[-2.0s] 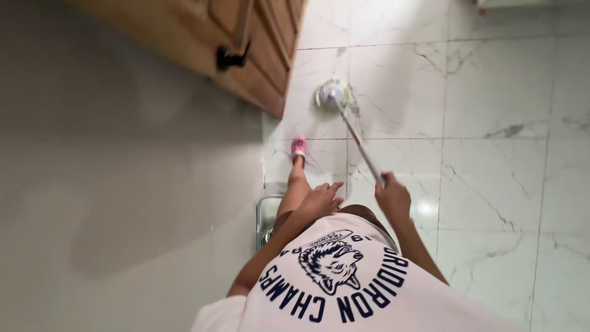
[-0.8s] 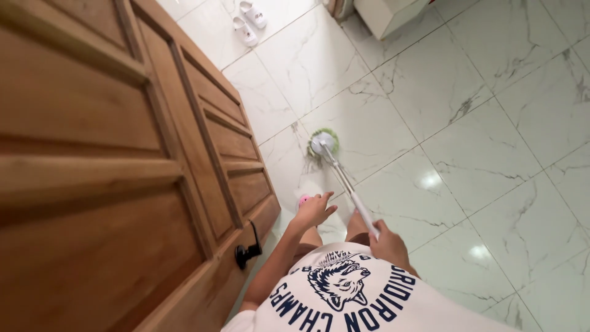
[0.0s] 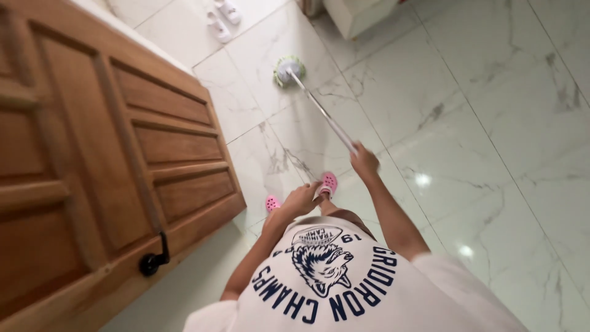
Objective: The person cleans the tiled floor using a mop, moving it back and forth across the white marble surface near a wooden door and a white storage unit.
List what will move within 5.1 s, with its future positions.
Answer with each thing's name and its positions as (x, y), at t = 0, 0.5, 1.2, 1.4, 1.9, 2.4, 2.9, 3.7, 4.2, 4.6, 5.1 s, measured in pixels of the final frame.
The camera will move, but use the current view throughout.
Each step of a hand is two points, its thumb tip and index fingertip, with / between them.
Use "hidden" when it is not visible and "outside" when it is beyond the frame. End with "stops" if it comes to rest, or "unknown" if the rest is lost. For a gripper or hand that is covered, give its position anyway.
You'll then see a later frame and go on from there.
spin mop with green round head: (320, 108) (385, 173) (381, 64) (421, 114) (466, 66) (483, 52) (517, 137) (545, 181) (540, 149) outside (563, 149)
left hand: (323, 197)/(321, 183) (373, 199)/(377, 184) (392, 128)/(391, 115) (414, 120)/(415, 106) (470, 118)/(462, 104) (538, 137)/(526, 122) (541, 173)/(524, 158) outside outside outside outside
right hand: (351, 153)/(354, 144) (394, 235)/(399, 228) (414, 122)/(417, 112) (458, 181)/(468, 173) (492, 127)/(492, 114) (520, 109)/(514, 92) outside/(577, 168) outside (578, 196)/(570, 180) outside outside

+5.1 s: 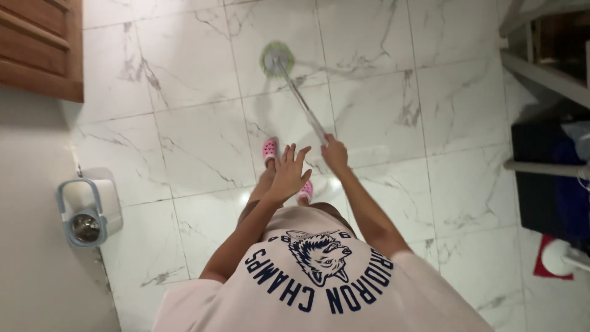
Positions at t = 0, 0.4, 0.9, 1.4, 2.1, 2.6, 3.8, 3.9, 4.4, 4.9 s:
spin mop with green round head: (300, 99) (282, 75) outside (305, 8) (202, 5) (257, 49) (99, 99) (75, 97) (34, 99) (49, 109)
left hand: (311, 172)/(308, 147) (282, 124)/(279, 102) (269, 75)/(263, 54) (295, 22)/(290, 2) (261, 34)/(247, 25) (243, 61)/(230, 56) (175, 110)/(172, 109) (161, 116)/(160, 117) (123, 98)/(124, 102) (113, 98)/(114, 106)
right hand: (323, 145)/(326, 134) (304, 127)/(310, 115) (298, 46)/(301, 36) (353, 48)/(347, 33) (260, 35)/(249, 21) (323, 31)/(308, 29) (147, 86)/(137, 76) (121, 86)/(107, 81) (90, 83)/(75, 81) (87, 80)/(73, 80)

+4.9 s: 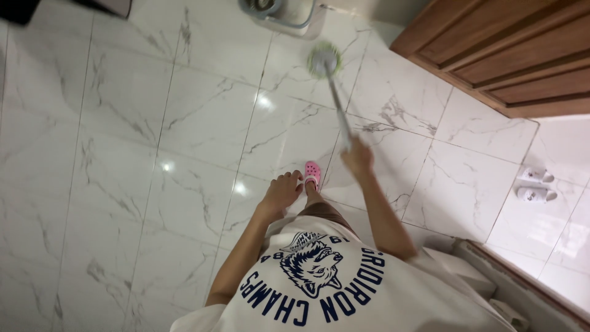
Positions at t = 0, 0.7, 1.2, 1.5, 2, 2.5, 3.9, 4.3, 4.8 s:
spin mop with green round head: (336, 100) (296, 139) (255, 236) (234, 181) (195, 85) (160, 158) (100, 11) (115, 8) (65, 83)
left hand: (301, 186)/(298, 178) (258, 238)/(254, 229) (233, 258)/(233, 245) (205, 245)/(208, 234) (139, 217)/(135, 199) (133, 166)/(137, 155) (4, 82)/(16, 77) outside/(12, 39) (27, 58)/(46, 55)
right hand: (343, 150)/(351, 135) (304, 195)/(313, 170) (281, 280)/(286, 266) (261, 228)/(266, 216) (214, 138)/(219, 121) (172, 217)/(183, 198) (105, 58)/(119, 44) (113, 73)/(129, 58) (6, 127)/(39, 127)

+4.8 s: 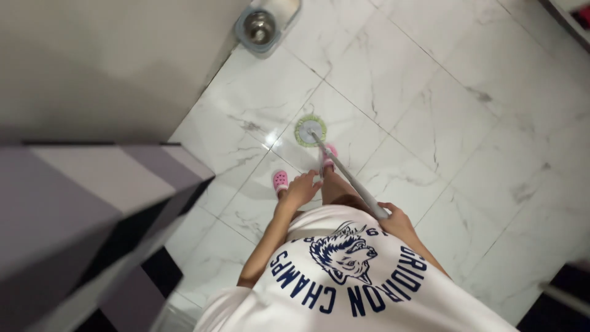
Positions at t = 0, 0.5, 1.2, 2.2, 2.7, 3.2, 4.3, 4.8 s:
spin mop with green round head: (343, 171) (328, 97) (408, 261) (461, 144) (518, 89) (562, 82) outside outside
left hand: (320, 184)/(315, 174) (326, 206)/(325, 186) (398, 253)/(407, 239) (427, 153)/(427, 143) (453, 128)/(450, 120) (542, 125)/(547, 114) outside outside
right hand: (381, 224)/(380, 207) (346, 148)/(349, 132) (397, 321)/(405, 314) (440, 187)/(451, 186) (493, 130)/(497, 122) (532, 127)/(541, 120) outside outside

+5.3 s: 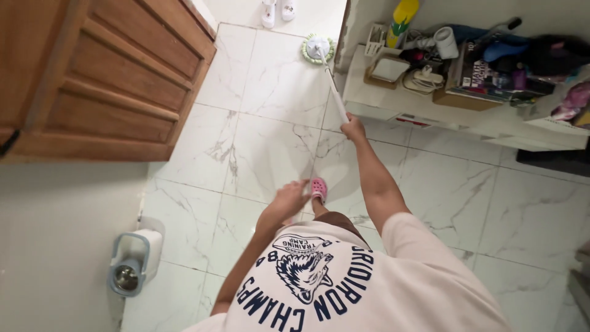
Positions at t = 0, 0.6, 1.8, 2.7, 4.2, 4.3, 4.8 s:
spin mop with green round head: (332, 83) (337, 151) (258, 92) (256, 81) (261, 36) (258, 36) (282, 124)
left hand: (310, 196)/(307, 180) (328, 159)/(331, 150) (2, 78)/outside (239, 99)/(232, 83) (232, 121)/(199, 104) (233, 127)/(197, 112) (228, 144)/(201, 118)
right hand: (342, 128)/(346, 112) (359, 210)/(360, 189) (293, 128)/(292, 114) (284, 118)/(284, 104) (284, 80)/(283, 61) (275, 83)/(277, 64) (313, 181)/(316, 160)

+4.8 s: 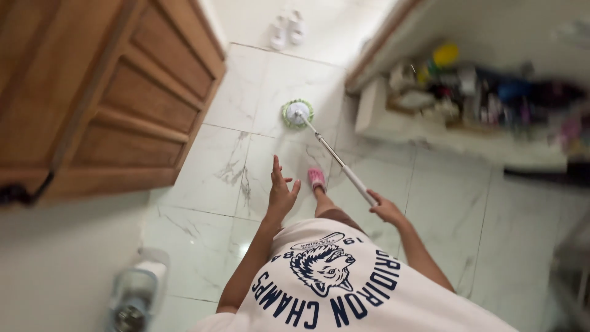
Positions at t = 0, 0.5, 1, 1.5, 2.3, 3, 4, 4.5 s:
spin mop with green round head: (332, 154) (338, 219) (348, 217) outside (323, 282) outside outside (449, 248)
left hand: (299, 181)/(273, 155) (294, 235)/(290, 212) (335, 323)/(329, 303) outside/(352, 328) outside outside outside outside/(402, 321)
right hand: (370, 211)/(367, 189) (351, 265)/(358, 259) (356, 259)/(363, 252) outside (338, 331)/(344, 315) outside outside (437, 279)/(441, 271)

